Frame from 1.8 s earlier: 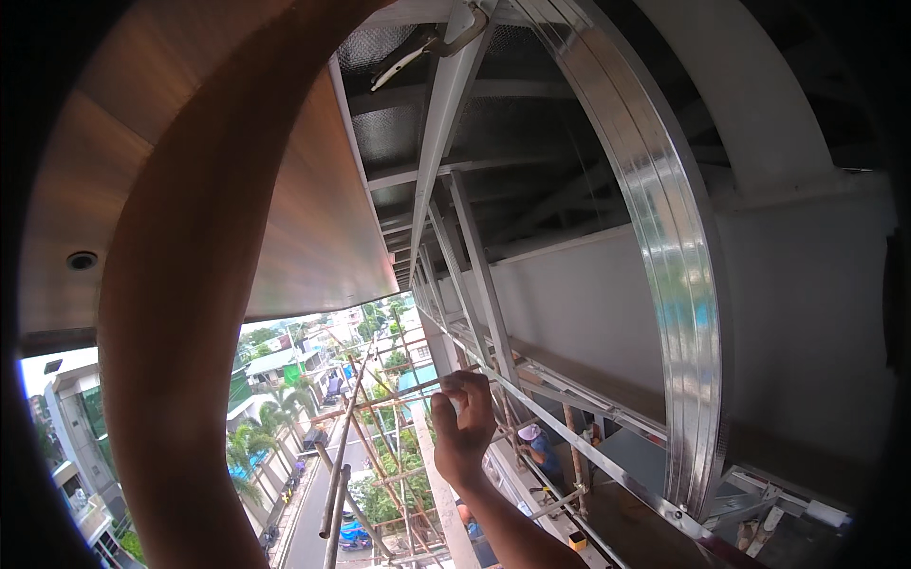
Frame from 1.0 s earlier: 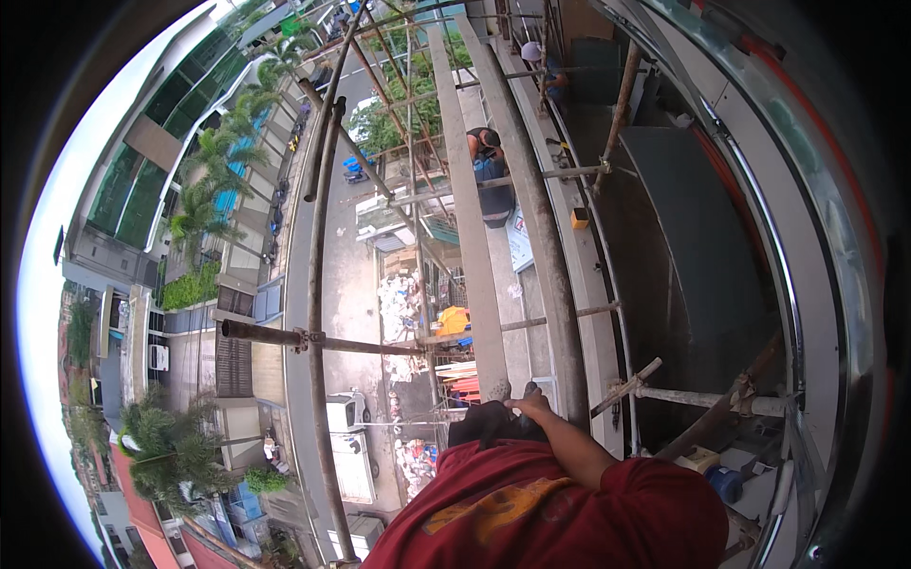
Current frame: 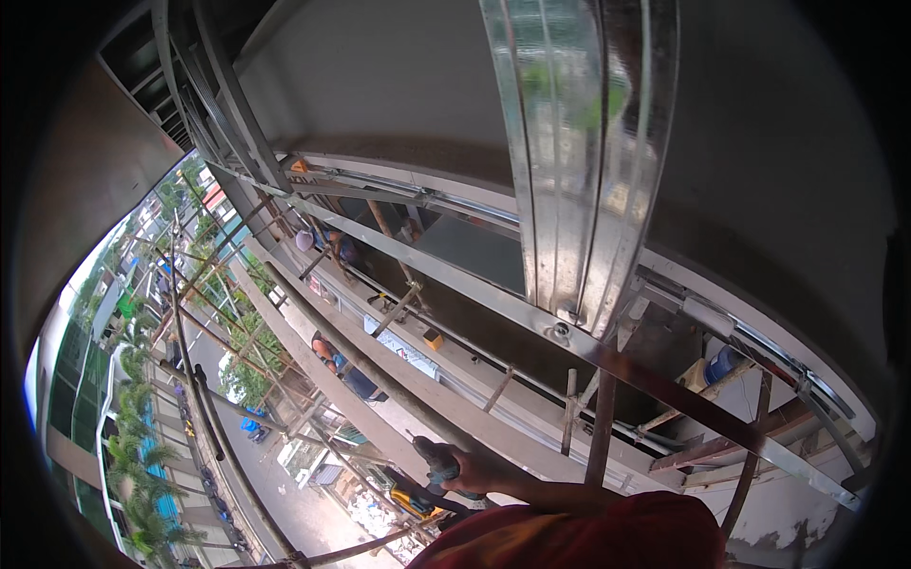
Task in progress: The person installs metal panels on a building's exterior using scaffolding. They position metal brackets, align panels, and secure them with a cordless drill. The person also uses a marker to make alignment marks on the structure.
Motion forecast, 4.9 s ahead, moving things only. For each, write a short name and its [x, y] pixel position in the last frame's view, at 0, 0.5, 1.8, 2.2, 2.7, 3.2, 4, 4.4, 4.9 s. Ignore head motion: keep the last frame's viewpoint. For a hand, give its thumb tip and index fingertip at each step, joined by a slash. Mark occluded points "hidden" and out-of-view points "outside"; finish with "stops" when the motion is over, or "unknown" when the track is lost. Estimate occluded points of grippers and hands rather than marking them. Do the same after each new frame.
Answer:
teal cordless drill with yellow battery: [434, 472] [468, 475] [462, 470] [463, 472] [465, 468] [465, 468] [466, 443] [472, 463] [476, 462]
right hand: [445, 486]/[438, 449] [477, 481]/[472, 444] [474, 477]/[474, 441] [474, 475]/[473, 438] [475, 472]/[473, 435] [476, 474]/[475, 435] [474, 464]/[466, 443] [471, 480]/[471, 440] [481, 476]/[478, 441]

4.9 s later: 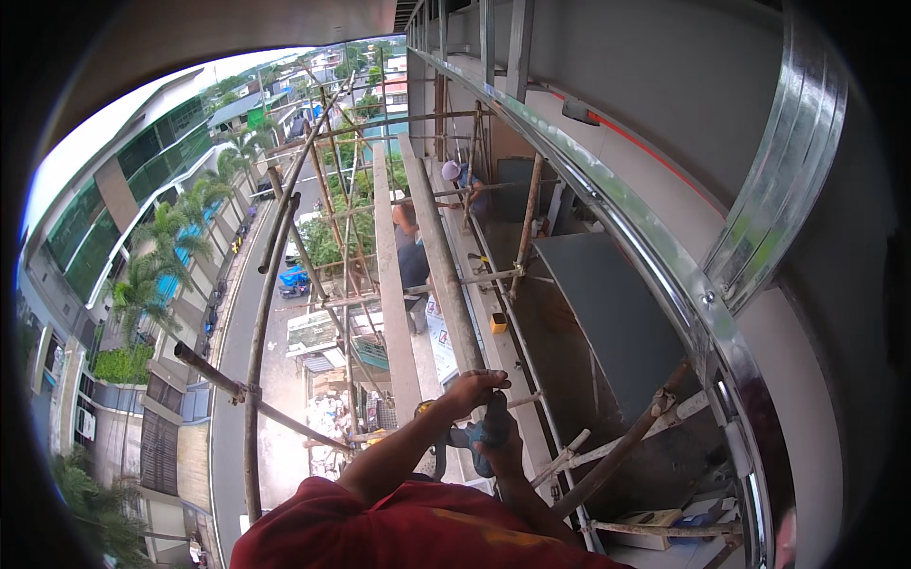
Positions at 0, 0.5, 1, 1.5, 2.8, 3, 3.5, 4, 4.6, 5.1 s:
teal cordless drill with yellow battery: [481, 430] [481, 432] [463, 432] [474, 309] hidden hidden hidden hidden hidden hidden
left hand: [501, 374]/[506, 377] [503, 374]/[510, 385] [445, 358]/[453, 367] [423, 201]/[445, 213] unknown
right hand: [475, 444]/[497, 414] [479, 447]/[510, 412] [473, 445]/[478, 401] [439, 314]/[439, 306] unknown

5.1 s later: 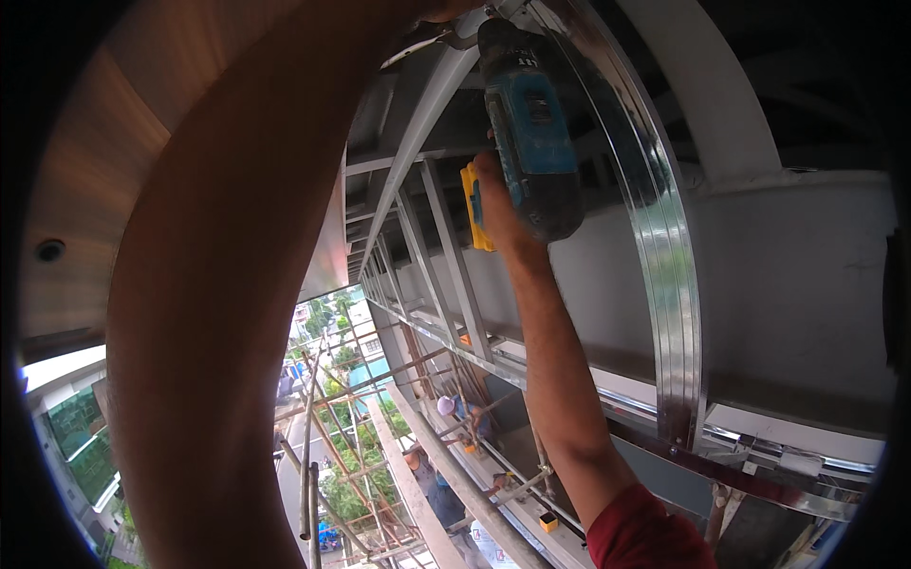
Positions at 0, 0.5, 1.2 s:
teal cordless drill with yellow battery: [524, 142] [513, 143] [507, 128]
right hand: [472, 160]/[497, 141] [469, 163]/[493, 124] [480, 145]/[513, 105]

